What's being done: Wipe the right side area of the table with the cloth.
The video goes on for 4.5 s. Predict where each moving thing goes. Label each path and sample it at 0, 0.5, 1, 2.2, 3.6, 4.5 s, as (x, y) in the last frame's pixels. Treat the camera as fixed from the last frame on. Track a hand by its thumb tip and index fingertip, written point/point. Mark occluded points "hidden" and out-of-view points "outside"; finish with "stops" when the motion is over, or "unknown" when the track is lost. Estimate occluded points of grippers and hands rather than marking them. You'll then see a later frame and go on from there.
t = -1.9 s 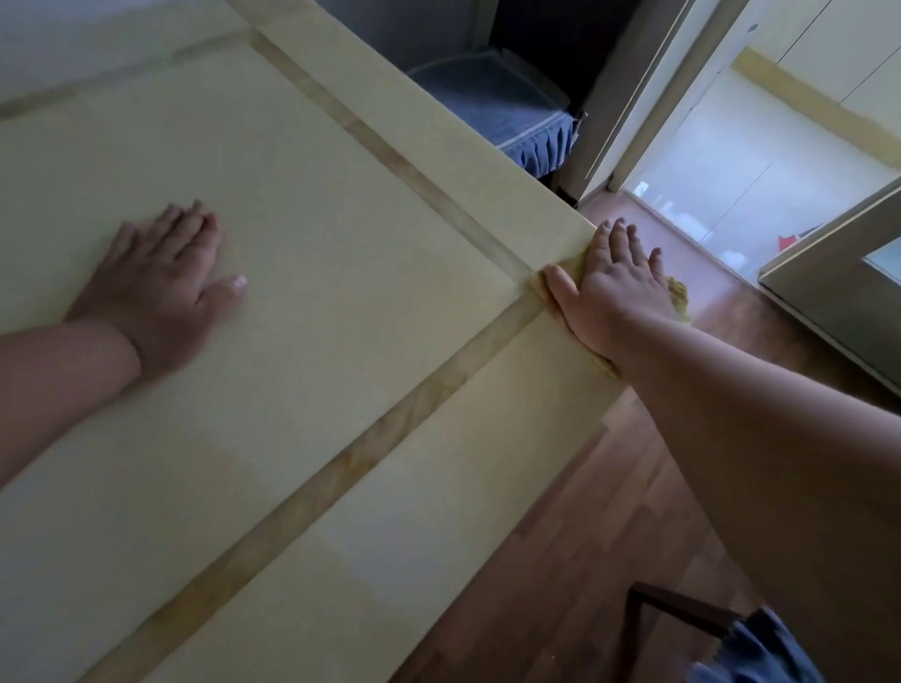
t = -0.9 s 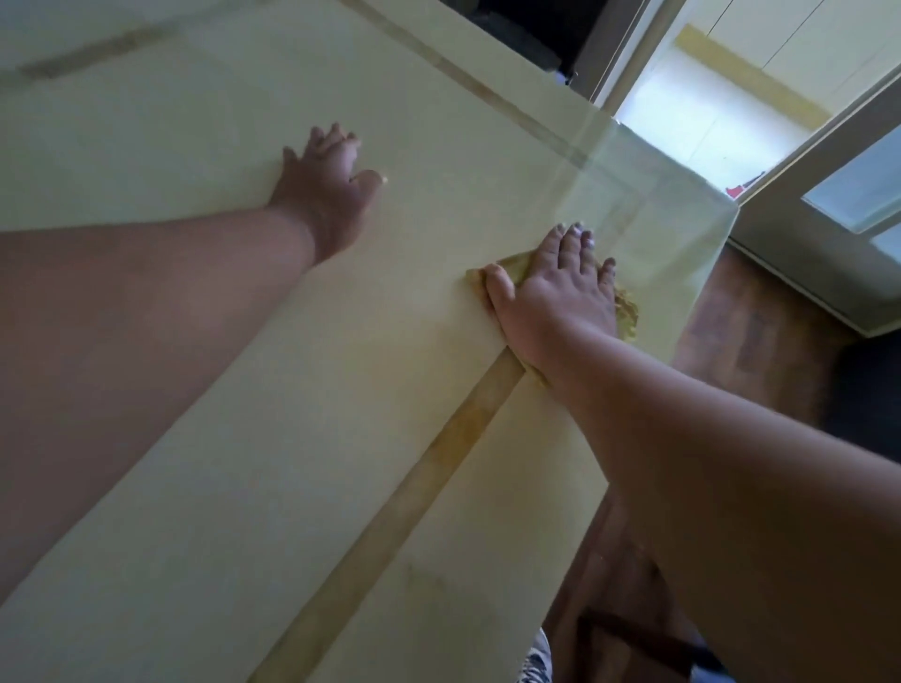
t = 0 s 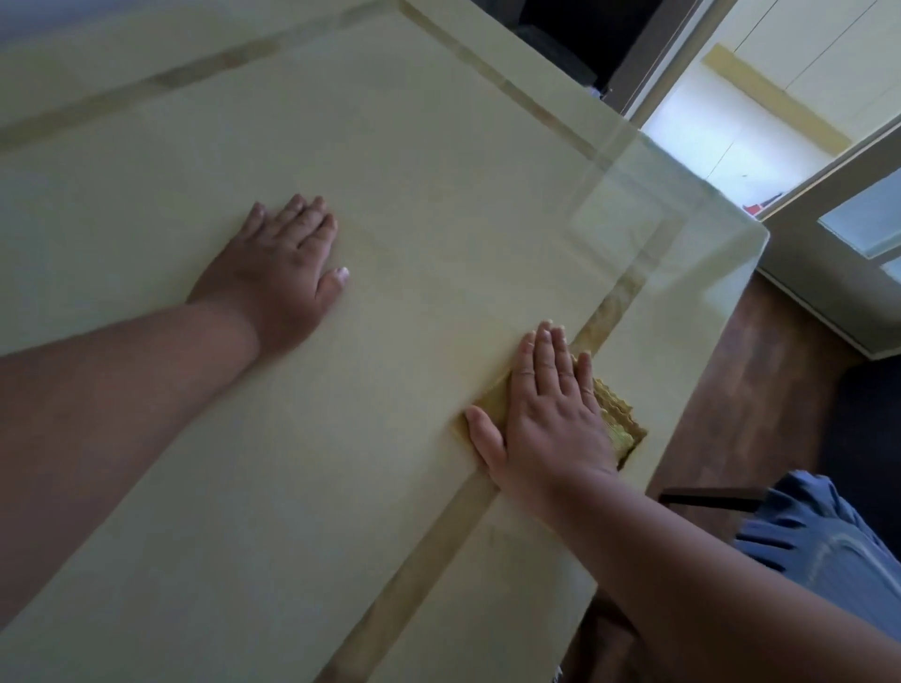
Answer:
folded yellow cloth: (552, 425) (441, 308) (337, 164) (280, 167) (499, 520) (415, 535)
left hand: (343, 269)/(323, 216) (211, 177)/(179, 138) (186, 164)/(149, 117) (172, 166)/(152, 121) (171, 433)/(90, 377) (151, 471)/(87, 398)
right hand: (472, 402)/(535, 329) (361, 277)/(419, 211) (255, 133)/(313, 82) (198, 131)/(249, 85) (404, 525)/(451, 406) (294, 524)/(381, 415)

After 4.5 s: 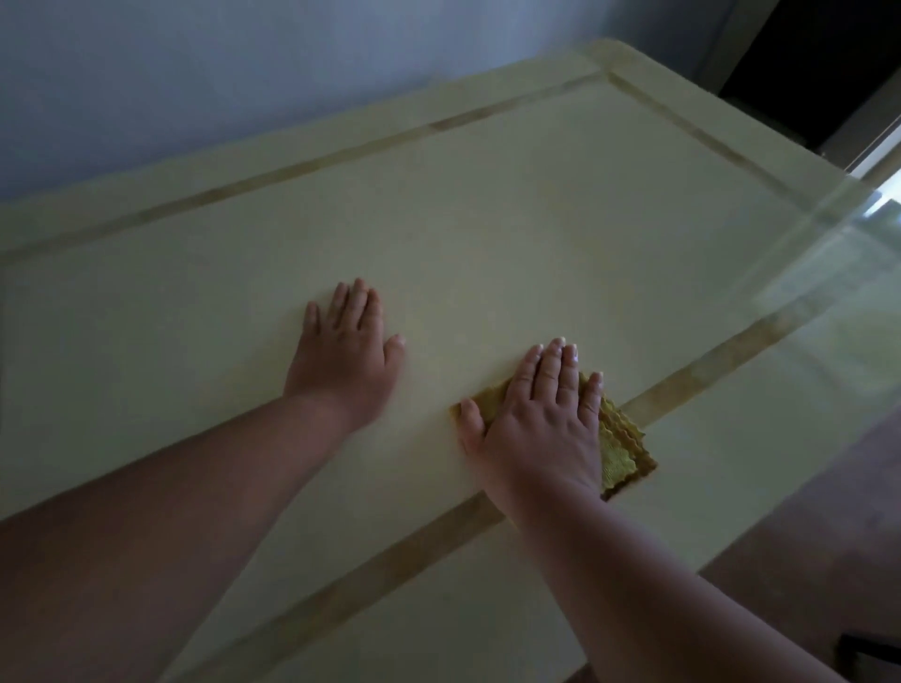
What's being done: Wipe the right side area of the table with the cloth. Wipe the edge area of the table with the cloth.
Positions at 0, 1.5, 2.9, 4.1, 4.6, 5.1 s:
folded yellow cloth: (555, 439) (383, 147) (334, 290) (486, 588) (376, 604) (242, 474)
left hand: (395, 336)/(367, 292) (227, 210)/(216, 186) (221, 215)/(193, 199) (188, 408)/(152, 356) (178, 408)/(150, 354) (135, 378)/(154, 362)
right hand: (471, 395)/(545, 345) (332, 128)/(377, 101) (258, 285)/(308, 226) (386, 578)/(456, 464) (267, 604)/(356, 495) (142, 463)/(235, 371)

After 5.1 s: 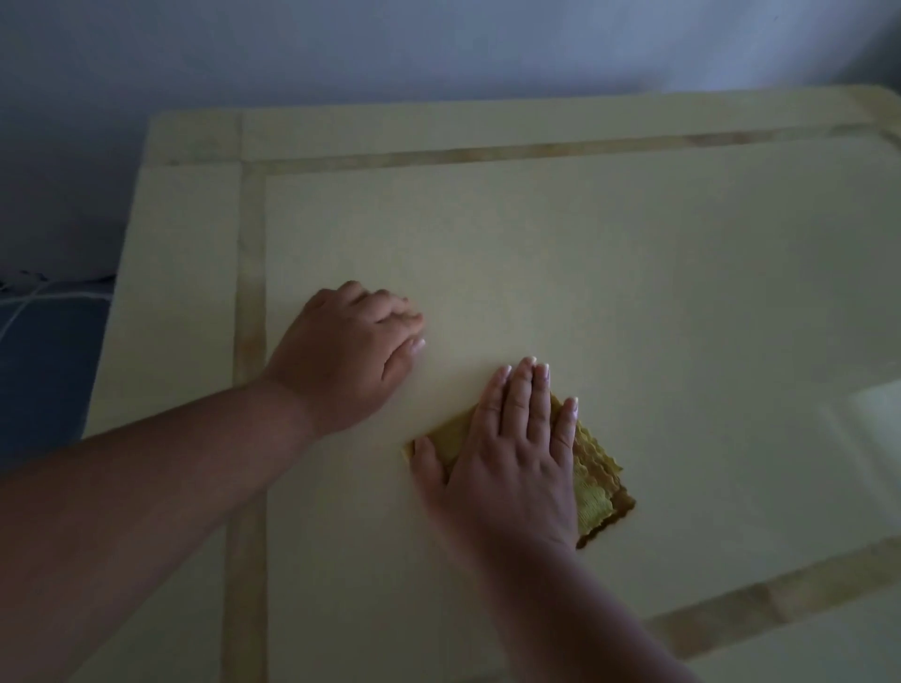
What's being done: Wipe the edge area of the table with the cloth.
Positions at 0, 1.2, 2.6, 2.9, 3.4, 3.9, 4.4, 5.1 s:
folded yellow cloth: (521, 479) (446, 167) (359, 245) (363, 315) (380, 494) outside outside (214, 630)
left hand: (418, 339)/(418, 323) (301, 180)/(271, 139) (286, 178)/(270, 161) (300, 222)/(267, 178) (289, 354)/(254, 289) (288, 552)/(234, 447) (276, 562)/(230, 458) (183, 316)/(186, 295)
right hand: (423, 435)/(513, 361) (386, 131)/(447, 104) (277, 230)/(338, 177) (272, 305)/(334, 237) (267, 489)/(347, 386) outside/(390, 638) outside (84, 608)/(210, 480)

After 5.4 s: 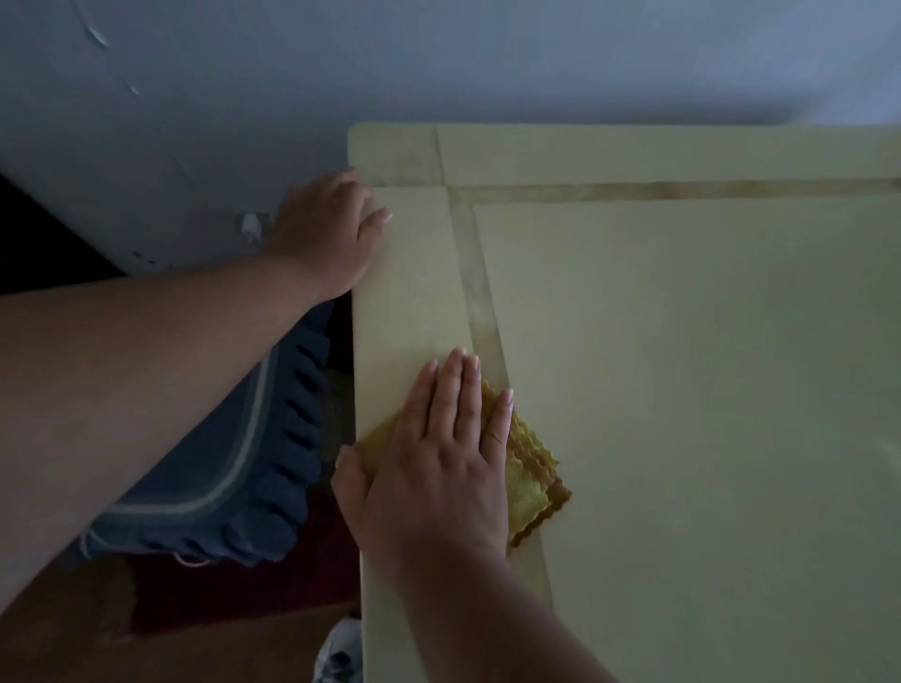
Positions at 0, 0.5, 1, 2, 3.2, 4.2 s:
folded yellow cloth: (456, 475) (434, 219) (436, 180) (503, 483) outside outside
left hand: (383, 216)/(358, 211) (365, 112)/(357, 138) (371, 114)/(380, 147) (458, 319)/(427, 254) (525, 655)/(474, 528) (525, 659)/(472, 531)
right hand: (351, 443)/(440, 363) (366, 176)/(430, 146) (388, 139)/(422, 111) (434, 447)/(488, 376) outside outside

